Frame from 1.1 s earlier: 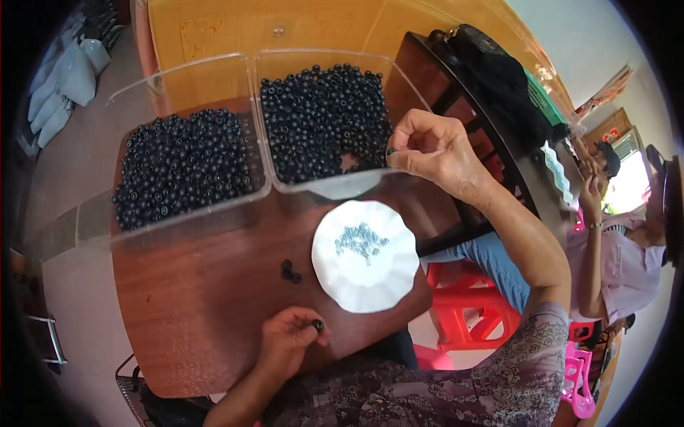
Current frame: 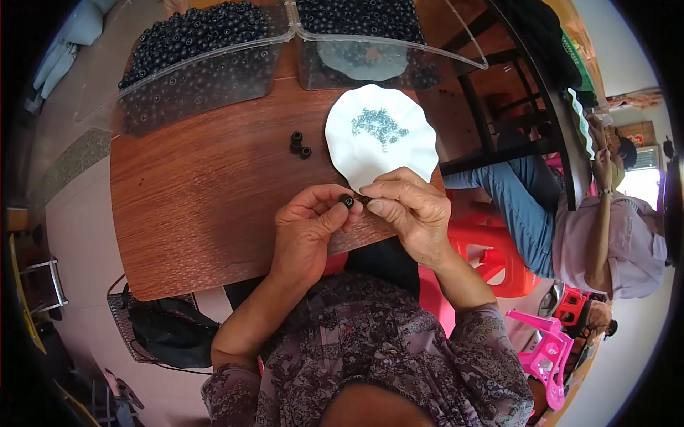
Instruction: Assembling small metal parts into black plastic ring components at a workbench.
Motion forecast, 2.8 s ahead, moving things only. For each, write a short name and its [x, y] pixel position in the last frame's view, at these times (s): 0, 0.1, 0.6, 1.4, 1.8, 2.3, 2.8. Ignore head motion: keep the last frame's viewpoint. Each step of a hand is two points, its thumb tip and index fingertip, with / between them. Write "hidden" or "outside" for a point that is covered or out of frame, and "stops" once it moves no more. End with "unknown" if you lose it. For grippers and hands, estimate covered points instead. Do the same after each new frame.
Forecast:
black plastic ring: [346, 201] [351, 204] [357, 208] [359, 210] [357, 210] [351, 209] [355, 214]
left hand: [340, 203]/[347, 193] [346, 207]/[351, 196] [356, 214]/[356, 201] [356, 215]/[359, 203] [354, 217]/[358, 205] [345, 212]/[351, 204] [343, 215]/[347, 212]
right hand: [371, 205]/[368, 194] [372, 212]/[373, 198] [374, 217]/[374, 206] [373, 215]/[375, 206] [372, 211]/[371, 201] [357, 222]/[361, 199] [353, 217]/[364, 202]

